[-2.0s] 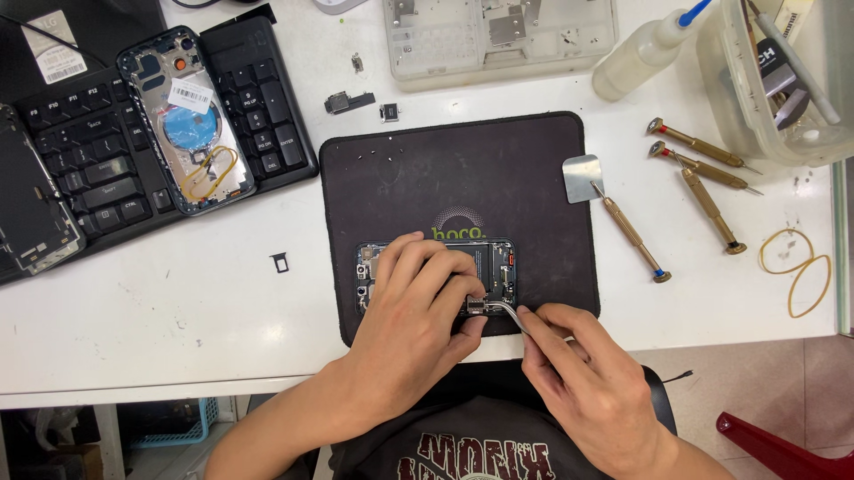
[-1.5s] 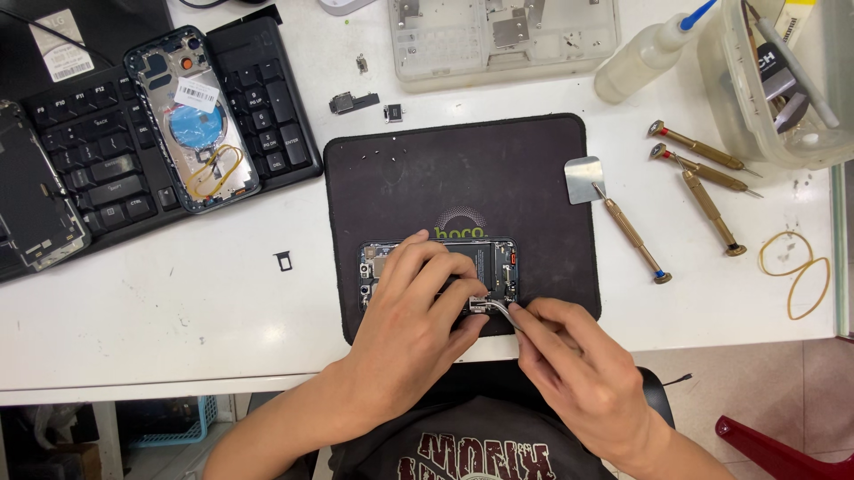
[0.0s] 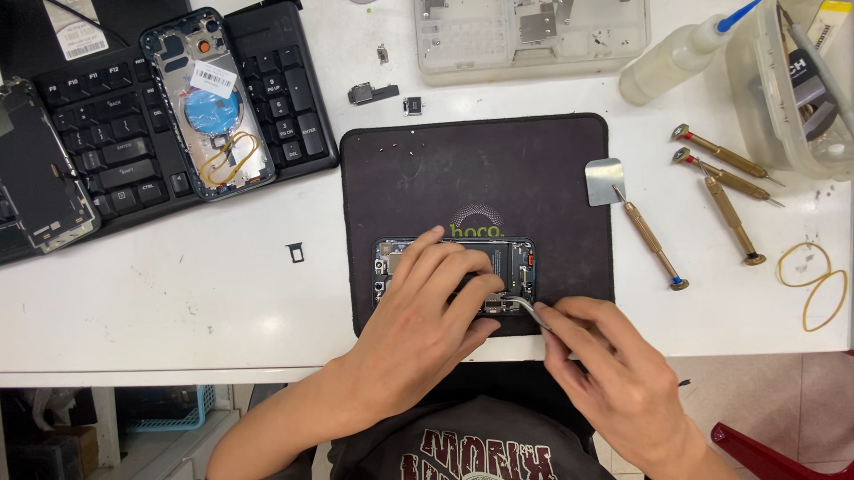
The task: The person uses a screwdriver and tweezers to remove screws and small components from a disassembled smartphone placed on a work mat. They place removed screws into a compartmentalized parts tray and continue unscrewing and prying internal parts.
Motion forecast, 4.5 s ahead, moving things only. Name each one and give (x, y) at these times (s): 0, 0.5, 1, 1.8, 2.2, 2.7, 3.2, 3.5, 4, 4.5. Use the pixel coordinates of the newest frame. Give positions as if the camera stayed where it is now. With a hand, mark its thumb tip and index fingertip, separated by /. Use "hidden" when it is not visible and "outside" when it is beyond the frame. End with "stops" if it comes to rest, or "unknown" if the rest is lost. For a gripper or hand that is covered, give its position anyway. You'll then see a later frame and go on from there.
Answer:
curved metal tweezers: (547, 328) (510, 340) (523, 347) (577, 336) (551, 347) (537, 347) (534, 348) (510, 341) stops
left hand: (492, 331)/(496, 286) (459, 328)/(456, 258) (448, 327)/(449, 253) (448, 324)/(455, 244) (448, 327)/(449, 239) (445, 329)/(445, 238) stops
right hand: (549, 338)/(545, 306) (515, 340)/(494, 306) (525, 345)/(510, 309) (561, 337)/(560, 308) (532, 349)/(527, 324) (530, 359)/(518, 323) (531, 359)/(514, 325) (524, 358)/(509, 326) (516, 353)/(505, 327) (524, 351)/(511, 324)

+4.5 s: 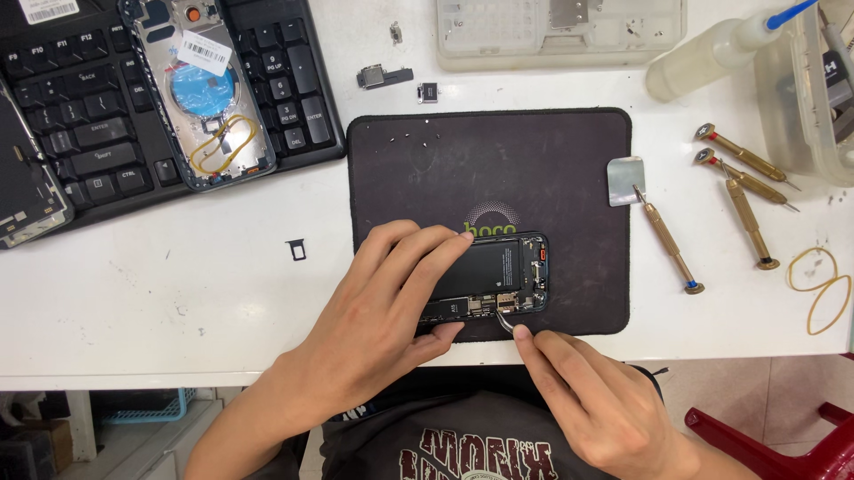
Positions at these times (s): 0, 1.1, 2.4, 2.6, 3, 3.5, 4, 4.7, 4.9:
curved metal tweezers: (526, 343) (525, 343) (566, 352) (573, 347) (550, 343) (547, 342) (548, 348) (567, 342) (628, 397)
right hand: (538, 356)/(527, 328) (539, 355)/(527, 329) (549, 349)/(557, 319) (554, 348)/(561, 326) (543, 352)/(541, 329) (546, 352)/(537, 326) (539, 351)/(534, 325) (568, 357)/(578, 320) (614, 370)/(593, 364)

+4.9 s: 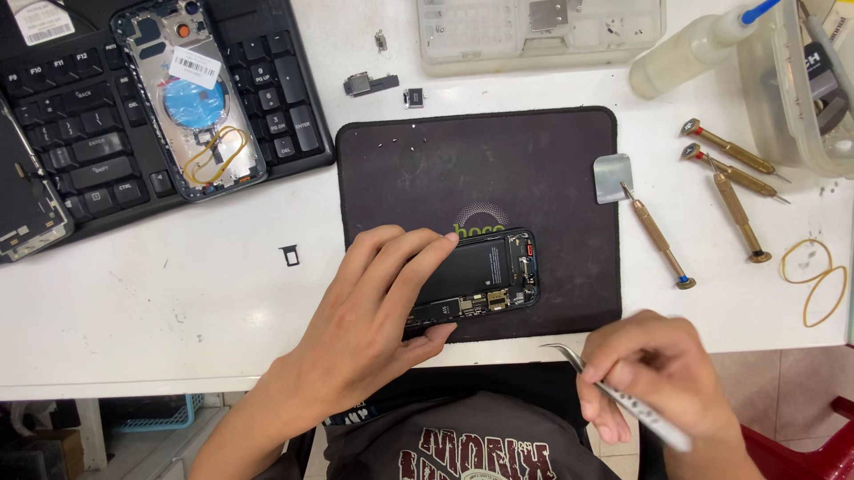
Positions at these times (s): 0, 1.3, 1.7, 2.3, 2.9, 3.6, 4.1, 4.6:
opened smartphone with black battery: (454, 277) (455, 279) (455, 280) (455, 278) (456, 278) (504, 282) (525, 242) (521, 239)
curved metal tweezers: (621, 395) (559, 360) (551, 366) (542, 380) (652, 392) (733, 238) (714, 258) (714, 258)
brass screwdriver with dark cap: (738, 215) (738, 215) (738, 215) (738, 215) (738, 215) (738, 215) (739, 217) (800, 330)
left hand: (447, 333)/(451, 238) (448, 336)/(453, 239) (448, 337)/(453, 240) (451, 335)/(449, 236) (452, 333)/(451, 235) (428, 286)/(525, 234) (495, 277)/(556, 243) (479, 352)/(494, 318)
right hand: (606, 368)/(585, 363) (529, 353)/(520, 323) (524, 354)/(520, 324) (514, 342)/(517, 331) (608, 352)/(606, 341) (718, 277)/(768, 290) (749, 239)/(781, 222) (776, 326)/(787, 303)

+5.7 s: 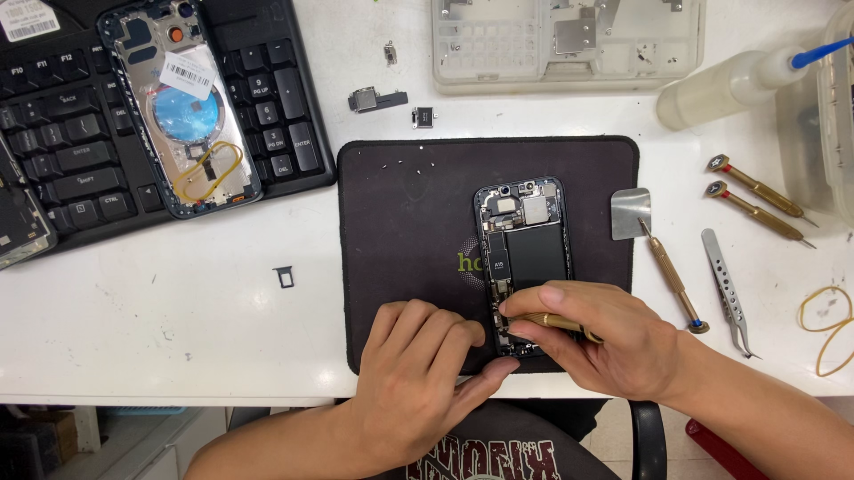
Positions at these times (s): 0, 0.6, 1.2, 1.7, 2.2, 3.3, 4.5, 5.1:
brass screwdriver with dark cap: (550, 321) (515, 356) hidden hidden hidden (611, 275) (672, 274) (690, 336)
left hand: (510, 371)/(477, 339) (500, 377)/(481, 334) (493, 378)/(471, 335) (501, 364)/(472, 341) (493, 365)/(471, 341) (505, 334)/(491, 329) (459, 31)/(455, 26) (515, 354)/(518, 322)
right hand: (521, 337)/(543, 281) (514, 349)/(497, 351) (500, 353)/(475, 294) (508, 369)/(469, 304) (553, 355)/(475, 300) (598, 309)/(588, 210) (658, 301)/(676, 202) (674, 337)/(774, 287)

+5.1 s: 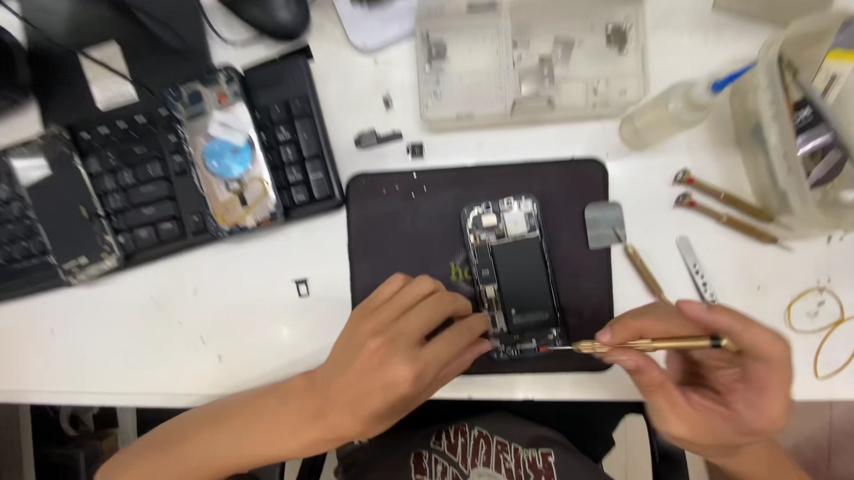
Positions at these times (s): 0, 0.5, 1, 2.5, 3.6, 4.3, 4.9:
brass screwdriver with dark cap: (647, 344) (544, 375) (523, 364) (576, 350) (480, 327) (483, 323) (486, 320)
small metal SIM reader module: (498, 320) (493, 328) (495, 328) (375, 287) stops
left hand: (485, 351)/(483, 321) (494, 357)/(488, 317) (493, 353)/(497, 325) (483, 369)/(481, 303) (480, 371)/(467, 301) (486, 370)/(451, 300) (488, 371)/(468, 303)
right hand: (627, 341)/(690, 289) (535, 385)/(561, 378) (534, 390)/(553, 391) (557, 351)/(582, 313) (472, 360)/(485, 335) (484, 351)/(437, 287) (487, 341)/(463, 274)

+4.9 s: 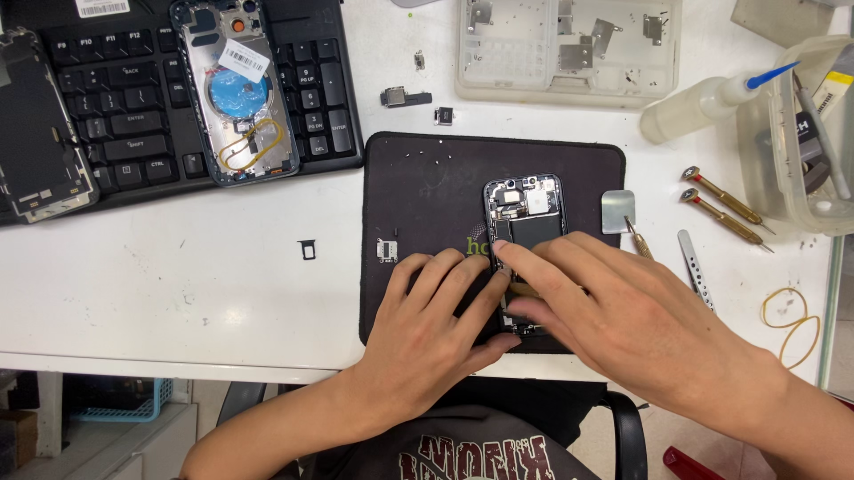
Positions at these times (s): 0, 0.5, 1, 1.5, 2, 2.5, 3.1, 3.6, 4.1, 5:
brass screwdriver with dark cap: (523, 289) (626, 290) (624, 279) (701, 299) (730, 319) (726, 320) (730, 316) (728, 314) (729, 316) (533, 314)
left hand: (511, 344)/(499, 271) (506, 348)/(500, 274) (551, 337)/(537, 300) (496, 287)/(482, 288) (601, 113)/(598, 94) (654, 36)/(635, 28) (669, 40)/(667, 26) (670, 30)/(668, 23) (610, 47)/(608, 54) (483, 291)/(512, 266)
right hand: (519, 312)/(502, 239) (606, 303)/(629, 213) (613, 282)/(617, 211) (680, 298)/(720, 239) (710, 308)/(781, 276) (708, 308)/(780, 277) (712, 305)/(784, 274) (711, 305)/(783, 272) (711, 307)/(784, 273) (550, 356)/(559, 342)

